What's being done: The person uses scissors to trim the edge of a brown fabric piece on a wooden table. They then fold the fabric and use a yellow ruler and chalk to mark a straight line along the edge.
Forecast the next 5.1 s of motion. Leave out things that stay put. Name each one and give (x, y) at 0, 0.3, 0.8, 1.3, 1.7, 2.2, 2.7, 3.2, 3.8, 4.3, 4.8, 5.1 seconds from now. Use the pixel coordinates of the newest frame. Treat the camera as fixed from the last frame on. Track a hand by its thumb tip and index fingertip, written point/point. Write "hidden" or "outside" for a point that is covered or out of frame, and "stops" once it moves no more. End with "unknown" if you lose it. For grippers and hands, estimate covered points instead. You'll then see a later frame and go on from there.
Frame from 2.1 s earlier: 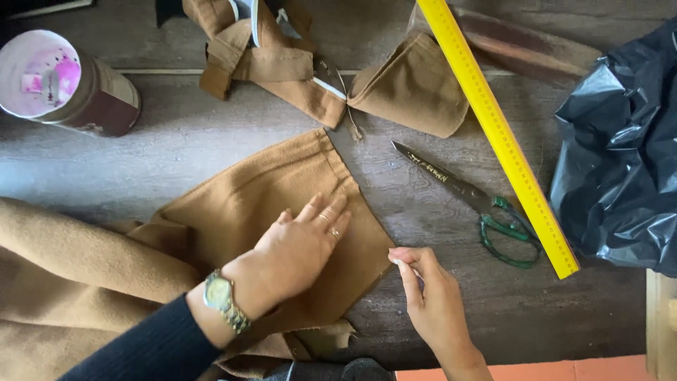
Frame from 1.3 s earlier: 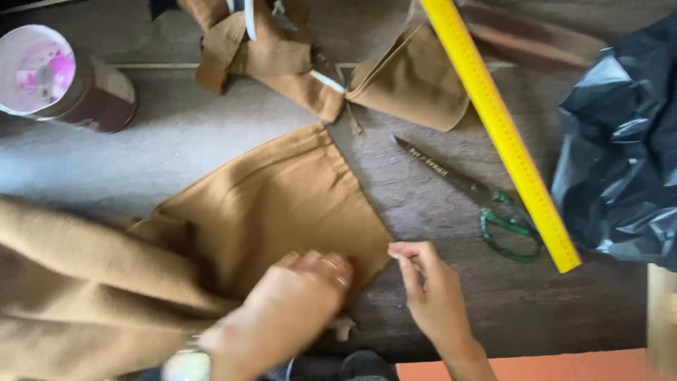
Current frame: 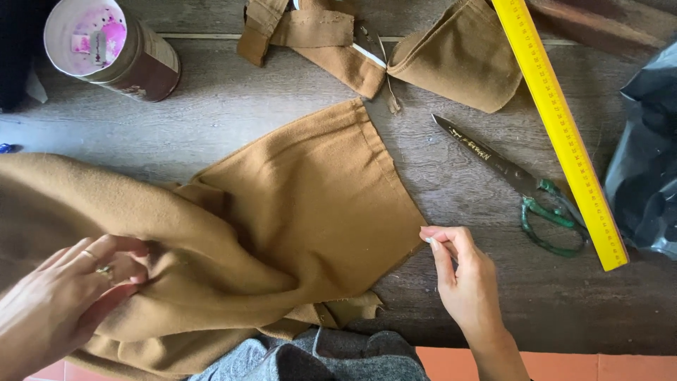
large brown fabric piece: (227, 238) (229, 237) (237, 230) (240, 230) (238, 230) (237, 229) (253, 220) (257, 215) (257, 231) stops
yellow ruler: (556, 127) (556, 127) (556, 127) (556, 127) (556, 127) (556, 127) (556, 127) (556, 127) (556, 127) (556, 127) (560, 90) (587, 94)
small pale tailor's chalk: (428, 239) (428, 239) (428, 239) (429, 241) (429, 240) (428, 239) (429, 237) (466, 231) (427, 250) (544, 210) (575, 152) (625, 189)
left hand: (134, 293)/(141, 287) (148, 315)/(164, 298) (252, 327)/(253, 314) (236, 349)/(274, 295) (268, 317)/(286, 298) (310, 304)/(321, 293) (384, 275)/(405, 245) (381, 277)/(404, 245) (381, 280)/(404, 247) (379, 281)/(402, 249) (379, 275)/(404, 247) (379, 287)/(403, 245)
right hand: (436, 243)/(434, 243) (436, 242)/(432, 244) (436, 241)/(432, 243) (436, 243)/(432, 244) (435, 243)/(432, 243) (435, 242)/(430, 243) (436, 241)/(433, 242) (471, 235)/(463, 232) (432, 256)/(429, 254) (553, 215)/(548, 218) (580, 152)/(582, 152) (631, 190)/(639, 191)

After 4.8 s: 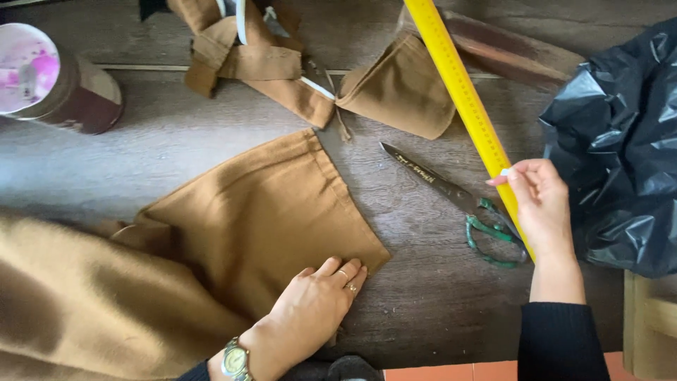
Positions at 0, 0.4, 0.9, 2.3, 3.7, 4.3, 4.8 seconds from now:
yellow ruler: (479, 125) (498, 130) (157, 225) (333, 245) (265, 323) (276, 323) (276, 328)
small pale tailor's chalk: (506, 173) (544, 206) (386, 286) (367, 265) (415, 248) (402, 250) (409, 250)
left hand: (340, 299)/(363, 269) (339, 311)/(361, 268) (113, 58)/(126, 59) (358, 253)/(342, 210) (271, 329)/(285, 286) (274, 332)/(288, 292) (273, 337)/(281, 297)
right hand: (509, 173)/(511, 172) (549, 207)/(555, 208) (384, 297)/(378, 292) (371, 268)/(372, 274) (420, 250)/(421, 246) (406, 252)/(405, 250) (412, 253)/(412, 248)

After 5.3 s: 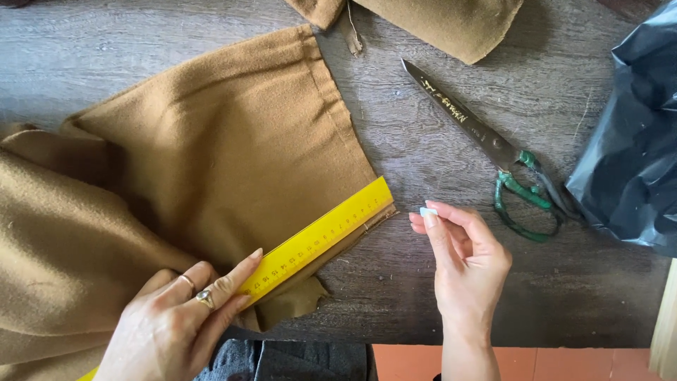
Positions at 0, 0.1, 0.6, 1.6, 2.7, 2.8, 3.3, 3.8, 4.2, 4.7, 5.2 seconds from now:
yellow ruler: (235, 291) (235, 293) (238, 289) (217, 272) (220, 269) (220, 270) (221, 272) (219, 271) (220, 272) (176, 244) (189, 244)
small pale tailor's chalk: (427, 212) (428, 212) (420, 212) (402, 212) (402, 210) (402, 211) (371, 203) (356, 206) (354, 204) (404, 202) (399, 188)
left hand: (243, 300)/(252, 251) (242, 303)/(251, 253) (243, 300)/(251, 253) (209, 284)/(229, 237) (222, 278)/(234, 232) (223, 278)/(235, 232) (231, 276)/(240, 229) (233, 276)/(241, 230) (234, 275)/(243, 231) (185, 244)/(200, 195) (204, 239)/(218, 199)
right hand: (428, 217)/(430, 207) (430, 216)/(431, 208) (425, 219)/(429, 214) (408, 215)/(408, 218) (408, 213)/(409, 216) (408, 213)/(409, 215) (375, 210)/(376, 210) (359, 210)/(362, 214) (359, 211)/(362, 221) (411, 206)/(412, 211) (403, 194)/(409, 195)

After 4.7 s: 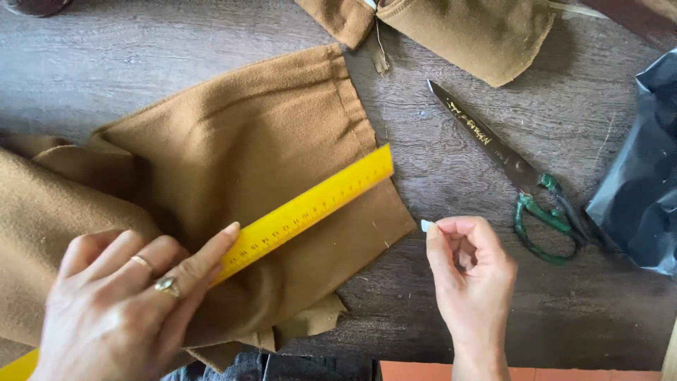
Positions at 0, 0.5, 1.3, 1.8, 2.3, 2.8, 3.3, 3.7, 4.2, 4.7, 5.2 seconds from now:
yellow ruler: (206, 268) (215, 264) (221, 258) (222, 257) (221, 258) (219, 260) (212, 262) (201, 264) (189, 273) (179, 260) (200, 241)
small pale tailor's chalk: (426, 225) (423, 211) (414, 196) (410, 193) (382, 199) (364, 201) (364, 204) (395, 203) (380, 200) (395, 196) (404, 193)
left hand: (215, 267)/(230, 219) (229, 259)/(244, 219) (234, 255)/(248, 216) (238, 254)/(250, 217) (238, 253)/(249, 217) (240, 252)/(251, 218) (238, 252)/(251, 218) (235, 253)/(247, 217) (222, 258)/(240, 217) (215, 240)/(231, 202) (216, 234)/(230, 201)
right hand: (433, 229)/(434, 234) (426, 218)/(432, 218) (418, 201)/(423, 202) (415, 201)/(420, 200) (385, 206)/(388, 207) (367, 206)/(370, 214) (370, 215)/(373, 220) (394, 208)/(399, 210) (379, 210)/(380, 190) (401, 201)/(399, 196) (409, 197)/(408, 201)

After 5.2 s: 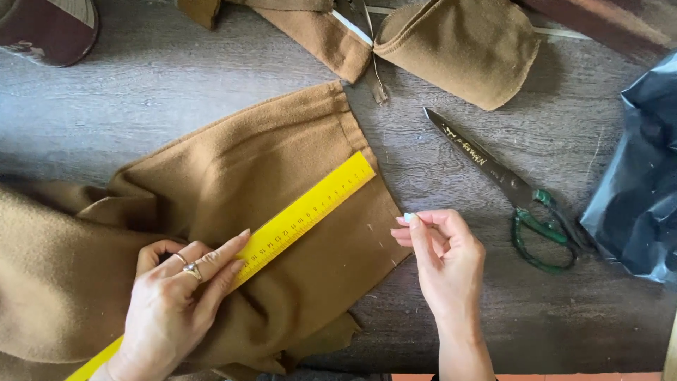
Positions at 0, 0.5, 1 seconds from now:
small pale tailor's chalk: (408, 217) (406, 215) (377, 213)
right hand: (413, 221)/(412, 224) (410, 220)/(410, 222) (379, 219)/(380, 220)

